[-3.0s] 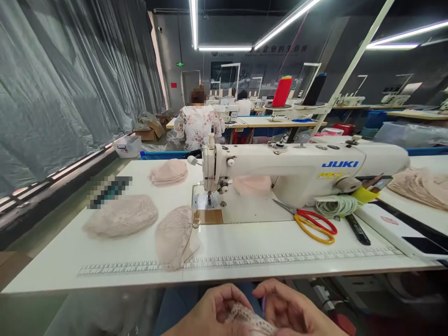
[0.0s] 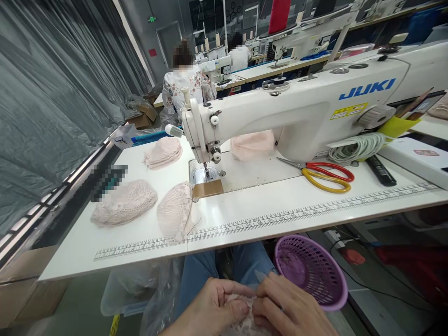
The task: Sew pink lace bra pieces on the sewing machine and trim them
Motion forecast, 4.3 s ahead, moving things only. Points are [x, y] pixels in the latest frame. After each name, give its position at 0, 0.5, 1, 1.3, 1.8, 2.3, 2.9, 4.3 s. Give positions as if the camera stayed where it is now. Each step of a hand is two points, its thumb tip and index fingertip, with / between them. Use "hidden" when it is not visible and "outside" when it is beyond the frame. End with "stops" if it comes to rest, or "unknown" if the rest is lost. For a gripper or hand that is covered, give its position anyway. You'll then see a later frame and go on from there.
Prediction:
pink lace bra cup piece: [242, 315] [242, 306] [238, 323] [236, 322] [237, 329] [244, 331] [236, 329] [237, 335]
left hand: [247, 308]/[260, 299] [240, 303]/[250, 302] [234, 311]/[241, 314] [227, 305]/[231, 321] outside [242, 328]/outside outside outside

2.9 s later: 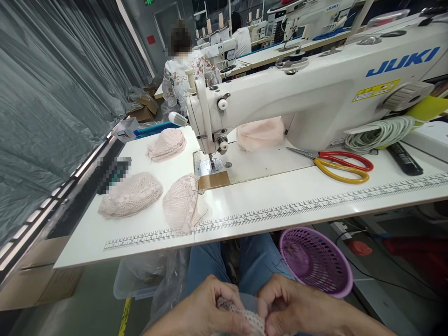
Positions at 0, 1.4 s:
left hand: outside/[246, 329] outside

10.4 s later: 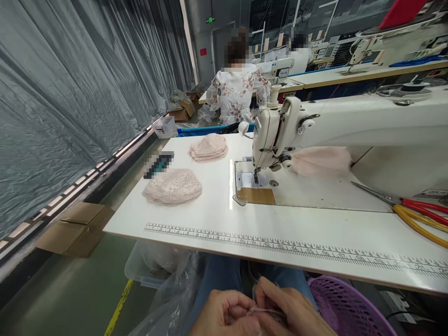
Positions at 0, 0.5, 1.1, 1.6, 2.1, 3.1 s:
pink lace bra cup piece: [260, 319] [256, 322] [253, 328] [244, 335] [248, 332] outside
left hand: [263, 320]/[258, 319] [261, 314]/[244, 317] [243, 333]/[240, 335] [222, 329]/[220, 334] outside outside

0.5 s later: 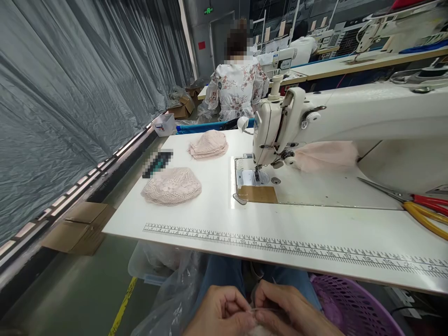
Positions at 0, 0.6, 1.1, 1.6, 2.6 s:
pink lace bra cup piece: [258, 325] [254, 332] outside [249, 335] outside
left hand: [262, 319]/[245, 319] outside [222, 334]/outside outside outside
right hand: [258, 306]/[265, 320] outside/[243, 308] outside outside outside

